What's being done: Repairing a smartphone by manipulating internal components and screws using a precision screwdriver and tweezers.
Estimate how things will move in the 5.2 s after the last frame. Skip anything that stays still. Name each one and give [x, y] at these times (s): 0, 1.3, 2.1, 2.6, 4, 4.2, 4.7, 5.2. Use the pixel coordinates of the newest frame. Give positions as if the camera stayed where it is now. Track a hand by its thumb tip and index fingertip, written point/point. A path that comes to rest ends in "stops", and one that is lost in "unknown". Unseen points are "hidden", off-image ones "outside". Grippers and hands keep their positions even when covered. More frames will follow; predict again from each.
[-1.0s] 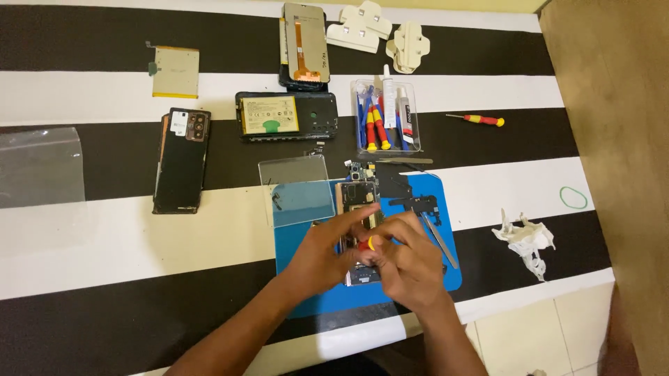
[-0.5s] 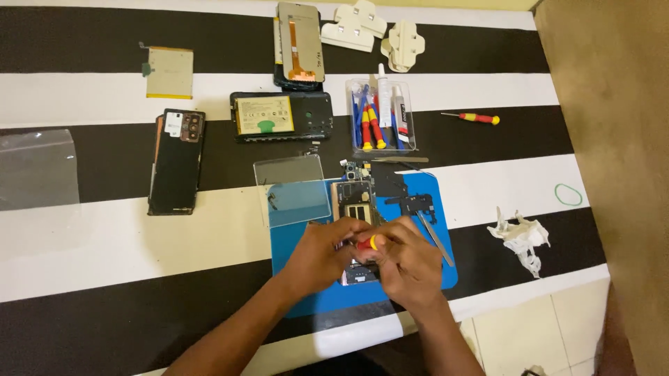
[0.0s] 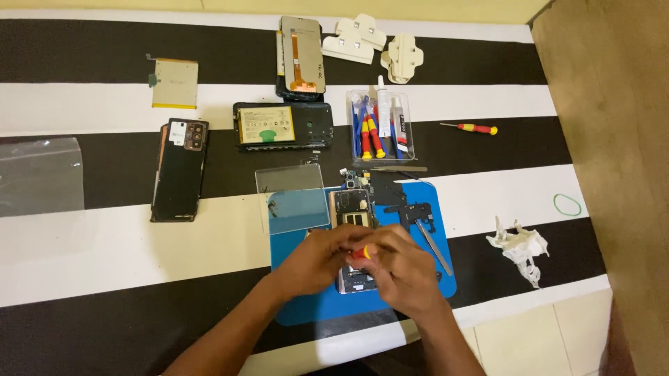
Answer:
red and yellow precision screwdriver: [361, 253] [455, 260] [448, 261] [446, 261] [450, 261] [447, 262] [358, 239] [289, 210]
left hand: [355, 252]/[375, 238] [283, 194]/[293, 185] [341, 242]/[353, 223] [342, 239]/[351, 229] [303, 216]/[322, 209] [318, 229]/[335, 219] [354, 257]/[359, 243] [299, 219]/[310, 215]
right hand: [364, 255]/[349, 258] [477, 250]/[490, 246] [467, 246]/[474, 241] [466, 245]/[472, 240] [474, 245]/[478, 241] [467, 246]/[477, 240] [360, 240]/[374, 233] [434, 249]/[438, 241]

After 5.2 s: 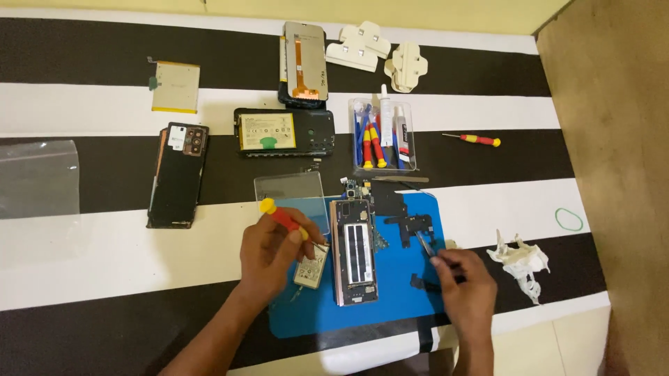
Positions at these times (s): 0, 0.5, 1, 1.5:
red and yellow precision screwdriver: [289, 222] [260, 205] [237, 205] [225, 200]
metal tweezers: [431, 250] [437, 263] [346, 230] [312, 191]
left hand: [298, 232]/[310, 228] [276, 213]/[284, 203] [254, 205]/[257, 194] [242, 199]/[244, 187]
right hand: [434, 263]/[439, 254] [433, 270]/[439, 262] [350, 233]/[341, 228] [319, 189]/[317, 190]

